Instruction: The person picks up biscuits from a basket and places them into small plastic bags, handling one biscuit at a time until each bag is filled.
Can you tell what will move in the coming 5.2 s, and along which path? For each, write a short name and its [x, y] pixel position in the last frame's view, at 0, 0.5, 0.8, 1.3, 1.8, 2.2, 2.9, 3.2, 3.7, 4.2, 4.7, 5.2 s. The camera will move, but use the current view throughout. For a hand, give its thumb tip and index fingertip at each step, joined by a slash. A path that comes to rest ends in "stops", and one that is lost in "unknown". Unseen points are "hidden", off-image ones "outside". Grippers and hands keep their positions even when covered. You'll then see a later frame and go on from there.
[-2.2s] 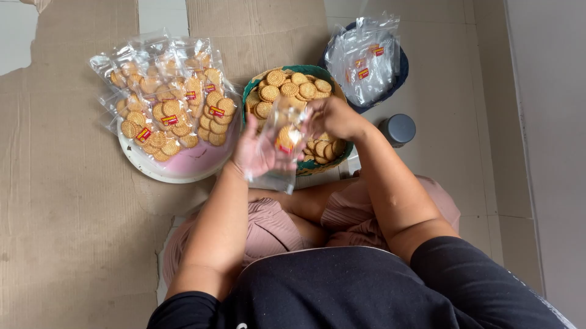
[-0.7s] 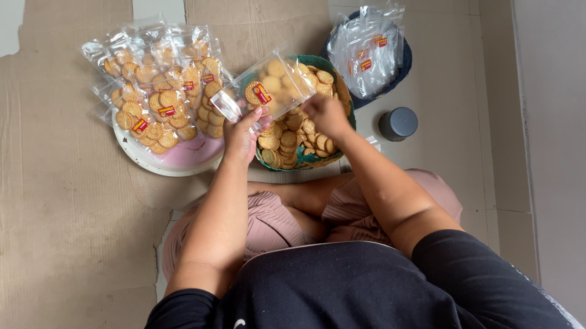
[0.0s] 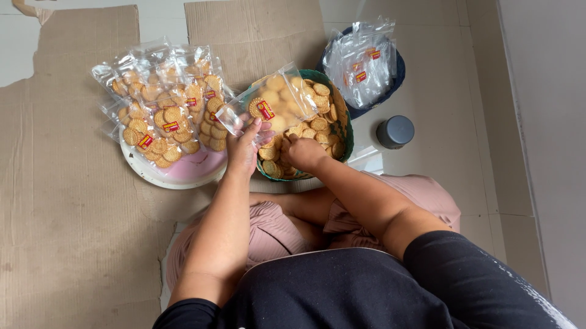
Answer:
clear plastic bag with red label: [266, 106] [262, 106] [263, 107] [269, 113] [275, 115] [276, 115] [280, 116] [279, 118] [286, 154] [291, 143] [282, 112] [279, 108]
round golden biscuit: [259, 109] [255, 107] [258, 109] [263, 112] [269, 113] [269, 115] [267, 116] [265, 117] [277, 166] [264, 140] [251, 112] [249, 111]
round golden biscuit: hidden [321, 78] [315, 84] [303, 107] [292, 120] [289, 123] [278, 126] [276, 128] [292, 166] [286, 168] [258, 128] [259, 125]
left hand: [257, 120]/[251, 116] [252, 118]/[246, 113] [255, 119]/[250, 115] [262, 123]/[253, 116] [268, 125]/[262, 121] [268, 126]/[263, 122] [269, 127]/[264, 121] [260, 121]/[264, 118] [286, 160]/[286, 155] [285, 165]/[284, 157] [250, 113]/[254, 114] [246, 115]/[248, 109]
right hand: [290, 155]/[292, 146] [327, 81]/[337, 74] [321, 86]/[328, 77] [307, 98]/[311, 95] [295, 129]/[297, 106] [295, 127]/[295, 110] [299, 126]/[291, 118] [307, 134]/[289, 119] [295, 147]/[297, 145] [289, 137]/[289, 132] [299, 111]/[296, 115] [314, 105]/[313, 98]

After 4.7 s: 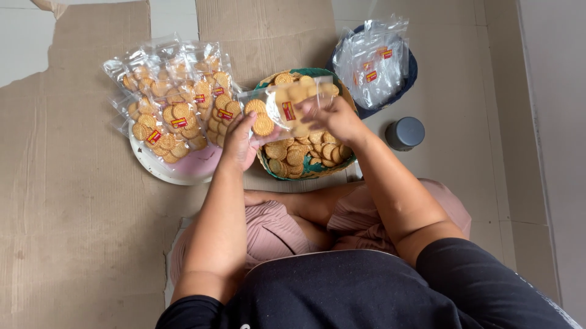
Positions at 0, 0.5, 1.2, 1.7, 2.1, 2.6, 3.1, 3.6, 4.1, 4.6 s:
clear plastic bag with red label: [287, 110] [284, 105] [272, 107] [275, 115] [276, 115] [284, 119] [281, 125] [281, 128] [281, 128] [283, 115]
round golden biscuit: [255, 109] [254, 108] [239, 110] [248, 113] [247, 112] [255, 116] [255, 121] [253, 124] [252, 124] [248, 118]
round golden biscuit: [263, 125] [263, 122] [249, 124] [256, 127] [254, 127] [263, 130] [260, 137] [260, 140] [260, 139] [259, 134]
left hand: [255, 110]/[258, 110] [251, 112]/[253, 106] [239, 110]/[239, 104] [247, 110]/[255, 104] [246, 111]/[255, 100] [257, 113]/[262, 100] [251, 115]/[262, 108] [256, 118]/[266, 104] [255, 116]/[265, 106] [261, 121]/[262, 103]
right hand: [303, 109]/[300, 112] [319, 103]/[318, 96] [297, 132]/[300, 93] [297, 130]/[306, 129] [292, 139]/[289, 106] [291, 131]/[304, 131] [293, 141]/[306, 137] [294, 146]/[306, 141] [297, 144]/[308, 137] [303, 117]/[304, 122]

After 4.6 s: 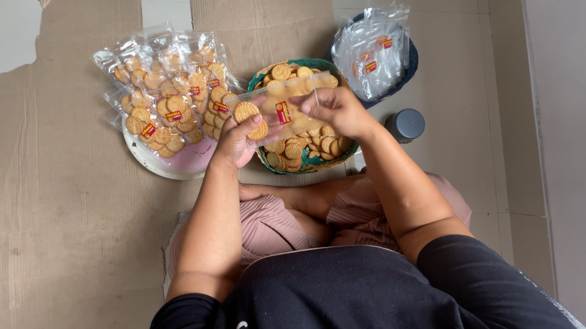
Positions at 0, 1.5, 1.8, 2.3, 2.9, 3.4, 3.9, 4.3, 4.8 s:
clear plastic bag with red label: [281, 110] [265, 94] [265, 96] [270, 104] [279, 111] [284, 115] [290, 117] [289, 114] [286, 113]
round golden biscuit: [245, 113] [230, 106] [231, 106] [236, 108] [245, 112] [251, 114] stops
round golden biscuit: [256, 129] [242, 120] [243, 121] [247, 124] [254, 127] [260, 130] [263, 131] stops
round golden biscuit: hidden hidden [333, 68] [320, 79] [302, 112] [283, 124] [285, 123] [282, 108] [285, 106]
left hand: [259, 116]/[260, 98] [236, 105]/[237, 88] [239, 106]/[240, 89] [245, 108]/[247, 91] [256, 112]/[257, 95] [265, 115]/[264, 99] [274, 126]/[268, 102] [274, 126]/[268, 110] [268, 115]/[268, 107]
right hand: [302, 111]/[303, 116] [301, 127]/[293, 126] [340, 71]/[346, 55] [326, 77]/[328, 64] [326, 104]/[317, 102] [305, 129]/[304, 122] [309, 127]/[302, 119] [310, 119]/[299, 106] [296, 113]/[299, 96]

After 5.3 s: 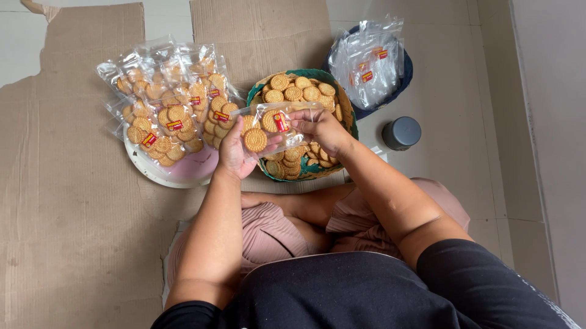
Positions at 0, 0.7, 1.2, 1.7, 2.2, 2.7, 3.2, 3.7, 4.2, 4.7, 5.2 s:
clear plastic bag with red label: [277, 127] [280, 130] [280, 129] [283, 130] [280, 125] [278, 122] [265, 106] [262, 104] [263, 107] [262, 110] [266, 115]
round golden biscuit: [247, 124] [253, 128] [251, 127] [255, 131] [250, 128] [246, 125] [232, 117] [230, 117] [229, 119] stops
round golden biscuit: [255, 140] [261, 142] [260, 141] [265, 148] [260, 146] [258, 143] [247, 133] [245, 131] [244, 134] stops
round golden biscuit: [273, 121] [276, 124] [274, 122] [275, 127] [269, 124] [265, 120] [250, 108] [246, 107] [246, 109] [247, 111] [250, 115]
round golden biscuit: hidden hidden hidden hidden hidden hidden hidden hidden hidden [320, 74] [309, 97]
left hand: [236, 115]/[260, 120] [270, 139]/[264, 116] [253, 119]/[261, 113] [268, 132]/[268, 129] [261, 126]/[262, 124] [261, 125]/[260, 124] [244, 117]/[247, 108] [243, 110]/[241, 113] [243, 113]/[238, 118] [244, 114]/[242, 117] [248, 118]/[247, 120]
right hand: [290, 124]/[289, 119] [288, 131]/[289, 122] [294, 128]/[288, 117] [303, 134]/[290, 120] [303, 124]/[288, 112] [302, 120]/[286, 113] [319, 85]/[314, 85] [292, 152]/[290, 145] [297, 146]/[294, 140] [327, 78]/[335, 69] [310, 93]/[314, 87]

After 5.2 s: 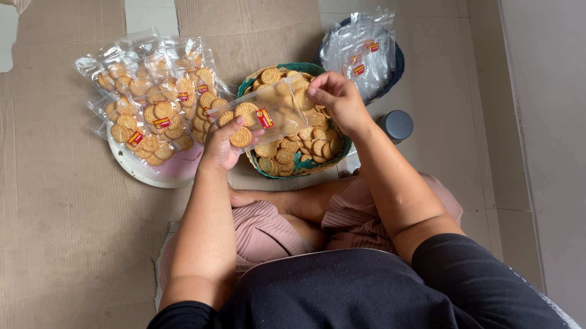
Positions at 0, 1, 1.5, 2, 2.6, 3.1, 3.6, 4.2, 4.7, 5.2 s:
clear plastic bag with red label: [261, 113] [270, 119] [271, 122] [271, 125] [273, 124] [274, 124] [274, 123] [271, 116] [255, 100] [253, 98]
round golden biscuit: [227, 120] [235, 122] [237, 123] [239, 124] [238, 125] [242, 126] [241, 123] [238, 119] [220, 111] [219, 109]
round golden biscuit: [241, 136] [248, 139] [249, 140] [248, 143] [248, 142] [252, 144] [251, 142] [249, 137] [234, 128] [235, 126]
round golden biscuit: [245, 114] [256, 117] [257, 118] [258, 120] [258, 121] [260, 121] [260, 119] [257, 113] [236, 101] [236, 99]
round golden biscuit: [304, 95] [280, 127] [274, 130] [266, 135] [265, 136] [268, 136] [266, 135] [264, 129] [247, 117] [246, 115]
left hand: [243, 117]/[242, 119] [250, 121]/[248, 118] [252, 122]/[251, 116] [253, 125]/[250, 116] [259, 130]/[252, 118] [264, 129]/[258, 118] [260, 130]/[256, 121] [258, 124]/[252, 114] [239, 111]/[234, 103] [240, 110]/[233, 101]
right hand: [305, 91]/[309, 86] [295, 132]/[289, 116] [296, 134]/[282, 114] [295, 141]/[281, 128] [296, 140]/[283, 129] [299, 138]/[282, 120] [298, 143]/[283, 128] [297, 133]/[298, 128] [312, 91]/[318, 94] [293, 149]/[292, 147]

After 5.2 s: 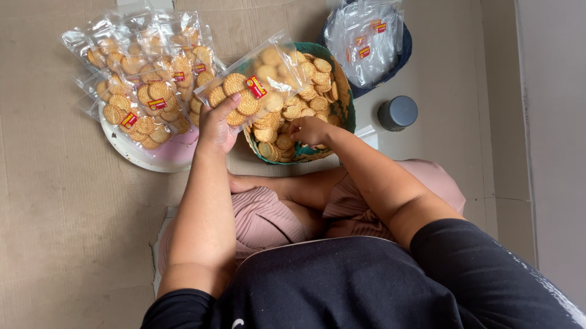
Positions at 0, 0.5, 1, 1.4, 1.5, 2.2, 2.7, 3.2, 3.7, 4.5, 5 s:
clear plastic bag with red label: [254, 84] [249, 81] [252, 92] [252, 100] [252, 100] [253, 102] [254, 100] [252, 101] [262, 117] [277, 115] [287, 140]
round golden biscuit: [218, 96] [214, 96] [215, 103] [217, 108] [216, 108] [218, 108] [220, 104] [218, 105] [228, 112] [241, 121] [264, 161]
round golden biscuit: [234, 114] [231, 114] [231, 121] [231, 127] [231, 126] [231, 127] [233, 124] [231, 124] [238, 133] [252, 138] [278, 171]
round golden biscuit: [235, 85] [230, 83] [234, 93] [236, 100] [236, 100] [237, 100] [239, 97] [236, 97] [249, 108] [258, 111] [272, 146]
round golden biscuit: [246, 102] [242, 101] [245, 110] [245, 117] [245, 117] [247, 118] [248, 115] [246, 116] [254, 127] [269, 129] [287, 157]
round golden biscuit: hidden [295, 120] [328, 68] [324, 64] [328, 58] [314, 75] [310, 72] [292, 95] [280, 122] [274, 106] [284, 135]
left hand: [240, 97]/[233, 87] [233, 96]/[226, 88] [232, 107]/[232, 92] [233, 113]/[232, 99] [233, 113]/[230, 97] [234, 114]/[236, 100] [236, 111]/[239, 98] [235, 109]/[229, 97] [247, 119]/[242, 106] [226, 101]/[255, 101] [281, 147]/[287, 136]
right hand: [293, 139]/[292, 136] [297, 122]/[295, 116] [338, 71]/[337, 60] [334, 68]/[332, 56] [341, 65]/[336, 55] [320, 78]/[325, 64] [317, 74]/[323, 63] [298, 90]/[299, 82] [302, 135]/[294, 124] [302, 118]/[286, 105] [302, 134]/[294, 130]

